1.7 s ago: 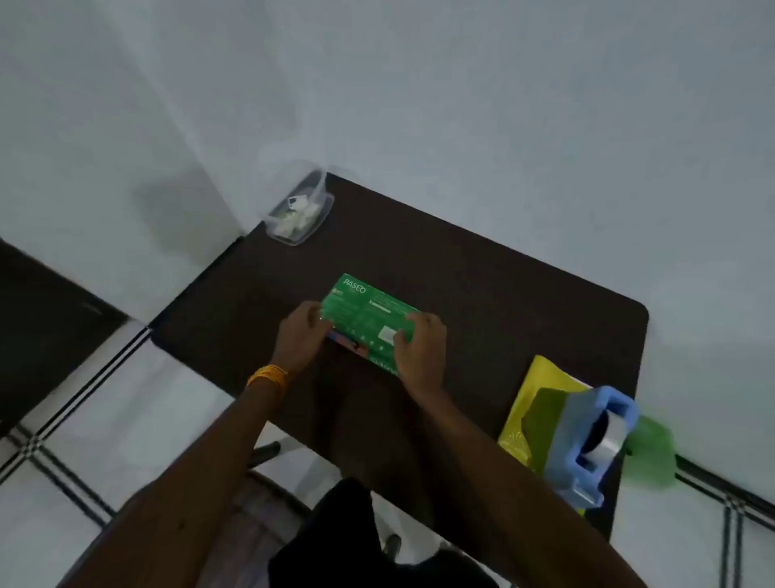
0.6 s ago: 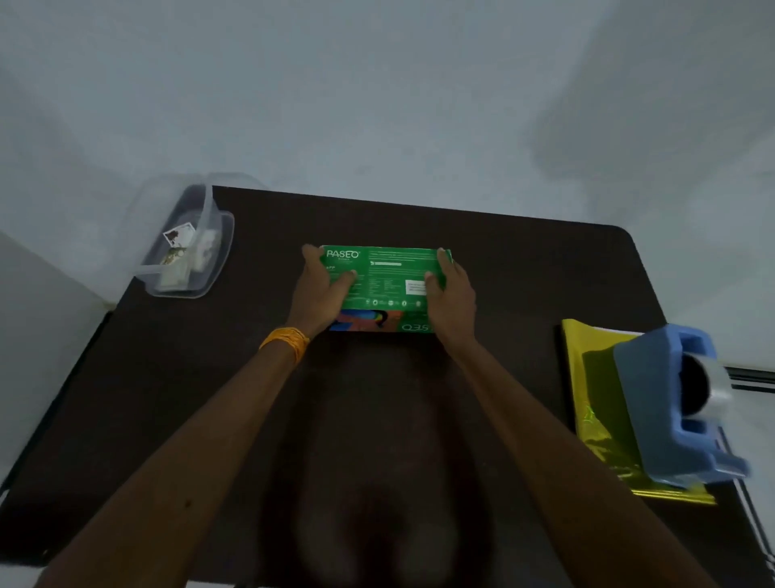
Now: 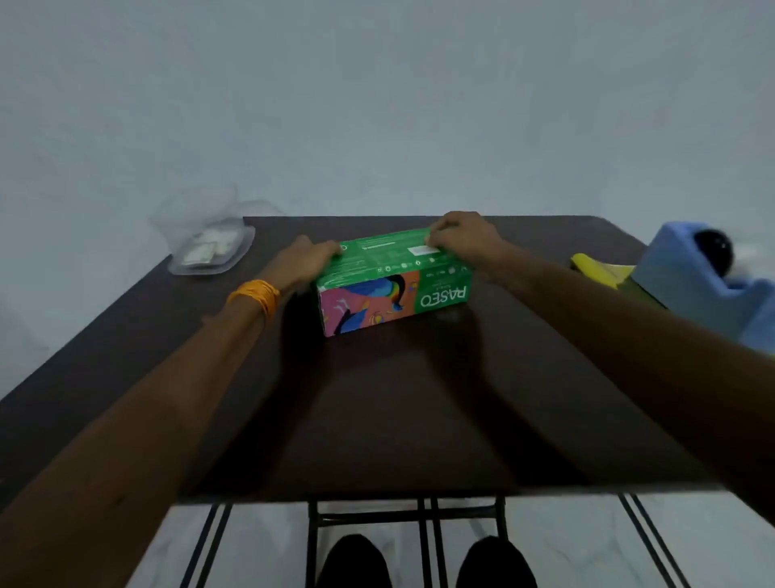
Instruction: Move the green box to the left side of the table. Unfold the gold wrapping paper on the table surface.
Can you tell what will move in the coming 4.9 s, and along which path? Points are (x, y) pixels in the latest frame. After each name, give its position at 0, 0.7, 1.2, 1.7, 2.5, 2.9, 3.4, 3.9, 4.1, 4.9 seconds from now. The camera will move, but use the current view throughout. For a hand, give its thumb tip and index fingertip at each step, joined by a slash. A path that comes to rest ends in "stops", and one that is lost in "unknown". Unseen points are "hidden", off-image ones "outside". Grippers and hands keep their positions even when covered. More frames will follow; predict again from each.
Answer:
green Paseo tissue box: (392, 280) (177, 328) (157, 321) stops
gold foil wrapping paper: (605, 274) (605, 274) (605, 274) (605, 274) (652, 317) (556, 306) (497, 308) (512, 311) (498, 299) (399, 311)
blue tape dispenser: (708, 281) (708, 281) (708, 281) (708, 281) (722, 288) (673, 284) (635, 287) (663, 296) stops
left hand: (343, 241)/(323, 267) (77, 339)/(101, 339) outside (522, 266)/(507, 269) (654, 321)/(618, 294) (531, 315)/(503, 287) (477, 289)/(439, 271) (520, 305)/(503, 311) (523, 341)/(511, 330) (303, 280)/(300, 285)
right hand: (432, 237)/(432, 236) (157, 329)/(176, 313) (173, 290)/(223, 282) (606, 271)/(622, 249) (728, 304)/(770, 299) (668, 295)/(707, 288) (634, 281)/(704, 256) (592, 267)/(589, 260) (569, 280)/(565, 273) (483, 280)/(489, 290)

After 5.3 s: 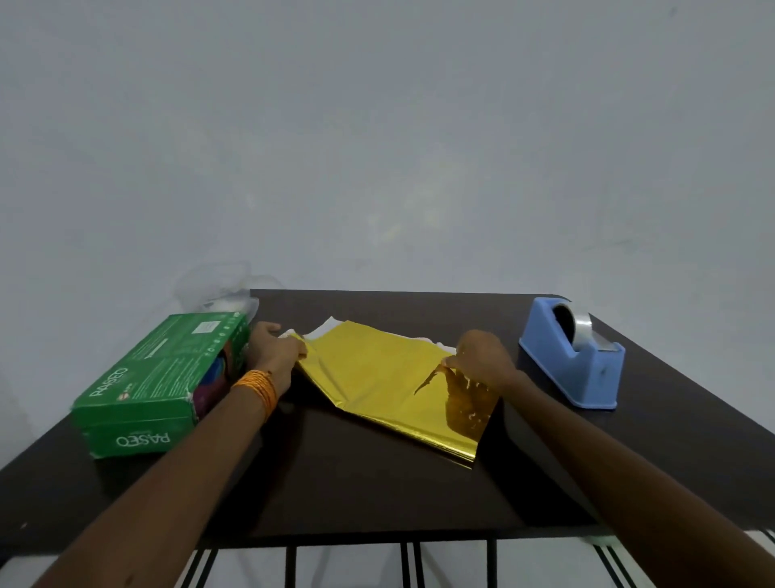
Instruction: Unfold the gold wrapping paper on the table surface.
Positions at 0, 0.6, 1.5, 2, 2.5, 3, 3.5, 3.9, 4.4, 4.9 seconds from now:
gold foil wrapping paper: (387, 382) (397, 362) (414, 361) (403, 351) (395, 370) (371, 404) (382, 405) (389, 401) (401, 396) (404, 418)
left hand: (305, 351)/(284, 328) (290, 338)/(298, 350) (317, 323)/(326, 341) (320, 356)/(328, 365) (323, 380)/(322, 341) (367, 358)/(343, 345) (368, 379)/(348, 367) (368, 380)/(349, 360) (369, 377)/(349, 364) (372, 372)/(352, 363)
right hand: (443, 359)/(459, 367) (464, 304)/(460, 316) (483, 299)/(475, 322) (462, 392)/(443, 379) (432, 407)/(419, 373) (386, 377)/(404, 371) (435, 329)/(443, 338) (437, 331)/(431, 311) (452, 332)/(464, 309) (414, 372)/(431, 369)

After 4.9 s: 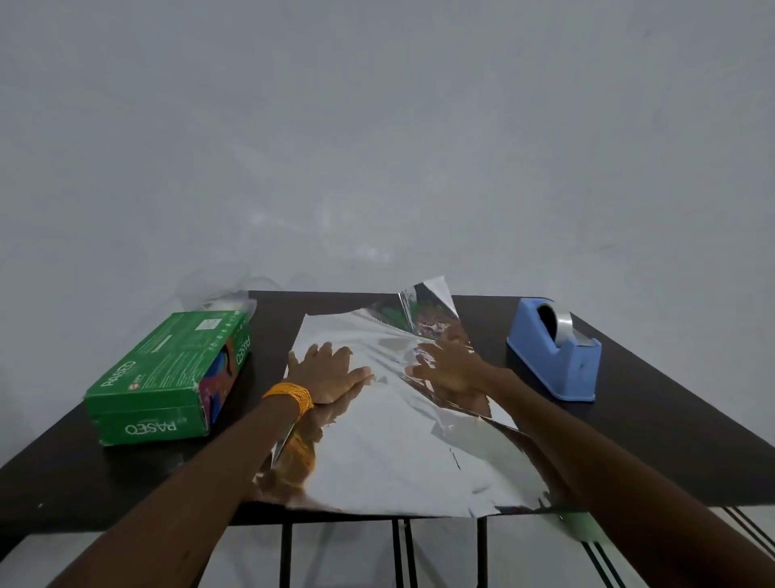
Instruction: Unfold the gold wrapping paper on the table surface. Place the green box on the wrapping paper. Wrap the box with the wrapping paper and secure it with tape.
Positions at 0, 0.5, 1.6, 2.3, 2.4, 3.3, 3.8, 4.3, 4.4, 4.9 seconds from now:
green Paseo tissue box: (170, 376) (170, 376) (276, 353) (391, 365) (392, 364) (388, 369) stops
gold foil wrapping paper: (397, 410) (385, 417) (368, 430) (400, 444) (400, 444) (393, 436) (391, 448) (390, 446) (391, 445) (392, 440)
left hand: (367, 367)/(348, 360) (354, 357)/(336, 331) (287, 358)/(259, 302) (366, 377)/(378, 318) (365, 376)/(381, 315) (315, 309)/(319, 316) (318, 327)/(307, 322) (311, 333)/(304, 336) (314, 332)/(311, 339) (323, 315)/(298, 306)
right hand: (406, 367)/(423, 365) (408, 350)/(419, 336) (395, 332)/(402, 343) (440, 335)/(438, 346) (446, 339)/(444, 350) (457, 349)/(450, 352) (440, 340)/(438, 344) (443, 309)/(439, 323) (426, 291)/(423, 314) (441, 314)/(450, 313)

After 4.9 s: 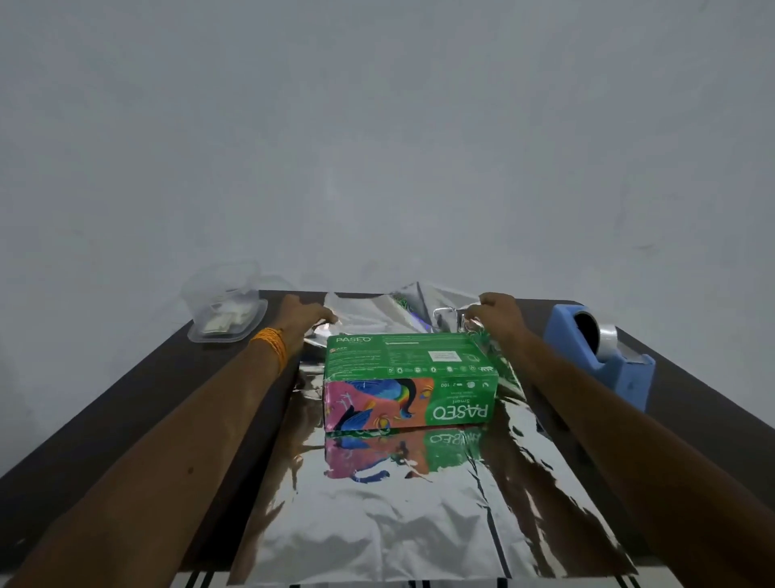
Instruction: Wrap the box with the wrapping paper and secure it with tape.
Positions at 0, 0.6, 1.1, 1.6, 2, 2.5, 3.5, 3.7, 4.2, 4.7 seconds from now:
green Paseo tissue box: (409, 382) (409, 382) (409, 382) (409, 382) (408, 391) (406, 371) (409, 363) (410, 365) (408, 367) (405, 378)
gold foil wrapping paper: (412, 461) (413, 461) (416, 455) (419, 474) (419, 474) (413, 434) (401, 451) (401, 454) (410, 432) (409, 439)
left hand: (338, 320)/(310, 309) (314, 343)/(324, 311) (298, 347)/(312, 348) (267, 327)/(295, 325) (401, 393)/(403, 348) (396, 367)/(398, 340) (359, 361)/(376, 332) (364, 362)/(377, 332) (391, 359)/(392, 323) (389, 362)/(393, 345)
right hand: (466, 321)/(476, 320) (522, 353)/(514, 346) (524, 288)/(520, 246) (451, 383)/(433, 362) (438, 395)/(431, 365) (430, 368)/(424, 345) (380, 430)/(377, 415) (382, 432)/(379, 415) (438, 359)/(435, 333) (443, 371)/(441, 362)

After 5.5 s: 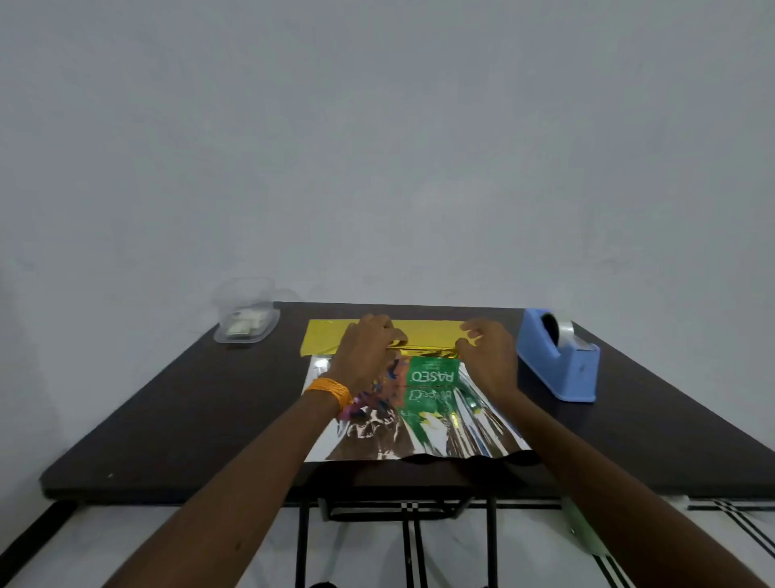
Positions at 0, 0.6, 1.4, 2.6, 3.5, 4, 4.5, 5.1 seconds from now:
green Paseo tissue box: (406, 367) (406, 367) (394, 367) (394, 369) (409, 368) (409, 368) (409, 368) (423, 370)
left hand: (399, 349)/(405, 335) (405, 349)/(410, 332) (343, 341)/(302, 338) (321, 338)/(292, 321) (356, 354)/(367, 340) (407, 348)/(412, 337) stops
right hand: (459, 344)/(460, 331) (419, 350)/(422, 339) (416, 347)/(420, 336) (432, 356)/(418, 343) (433, 360)/(418, 345) (423, 352)/(421, 344) (426, 354)/(428, 342) (477, 328)/(481, 338)

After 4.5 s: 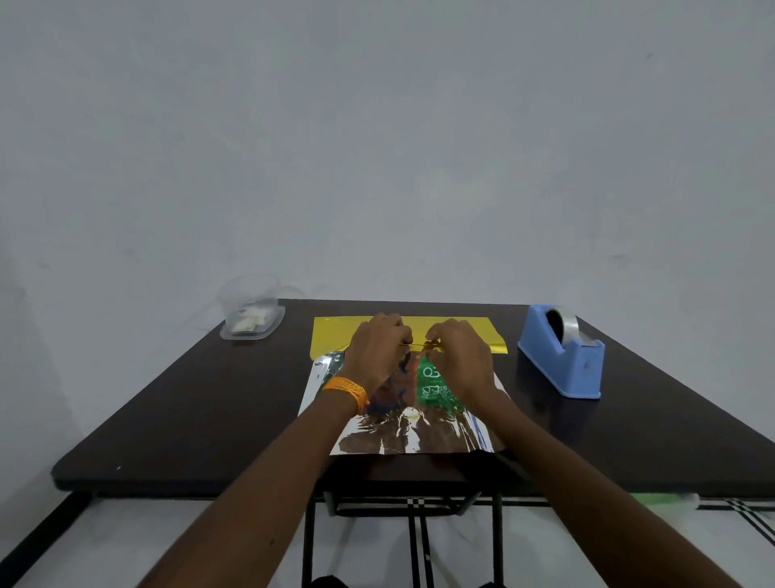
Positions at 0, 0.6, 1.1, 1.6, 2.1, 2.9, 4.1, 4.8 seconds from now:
left hand: (405, 341)/(410, 333) (407, 342)/(409, 334) (410, 343)/(411, 332) (411, 343)/(411, 331) (379, 347)/(388, 333) (406, 348)/(414, 332) (399, 347)/(410, 330) (399, 347)/(412, 333)
right hand: (427, 350)/(429, 338) (479, 324)/(483, 335) (477, 327)/(485, 338) (480, 330)/(504, 309) (423, 348)/(423, 336) (431, 361)/(431, 343) (459, 381)/(460, 372) (478, 359)/(471, 350)

